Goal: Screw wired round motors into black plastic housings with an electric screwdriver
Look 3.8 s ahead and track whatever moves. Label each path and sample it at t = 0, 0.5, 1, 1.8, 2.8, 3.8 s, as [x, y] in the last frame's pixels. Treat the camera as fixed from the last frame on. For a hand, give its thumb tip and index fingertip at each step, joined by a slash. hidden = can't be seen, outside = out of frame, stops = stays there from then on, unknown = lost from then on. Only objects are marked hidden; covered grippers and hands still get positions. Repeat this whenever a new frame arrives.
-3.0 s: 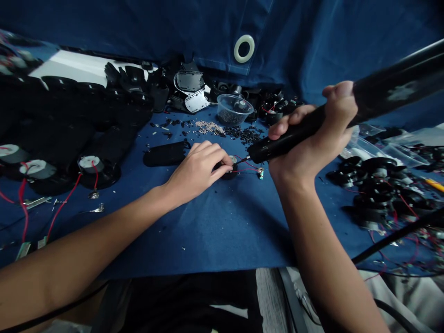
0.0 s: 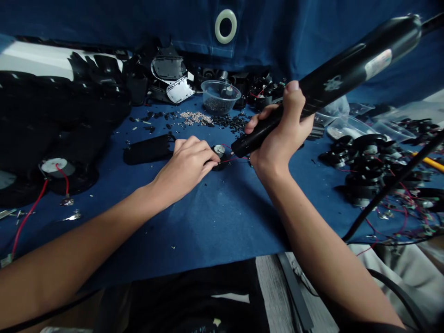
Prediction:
black corded electric screwdriver: [309, 95] [292, 80] [310, 79] [271, 129] [264, 135] [303, 114]
left hand: [216, 164]/[219, 164] [217, 162]/[218, 163] [219, 169]/[218, 159] [224, 154]/[212, 155] [224, 160]/[212, 153] [212, 167]/[213, 167]
right hand: [303, 82]/[289, 100] [265, 74]/[268, 92] [296, 58]/[285, 83] [284, 99]/[277, 115] [272, 108]/[265, 120] [306, 95]/[299, 106]

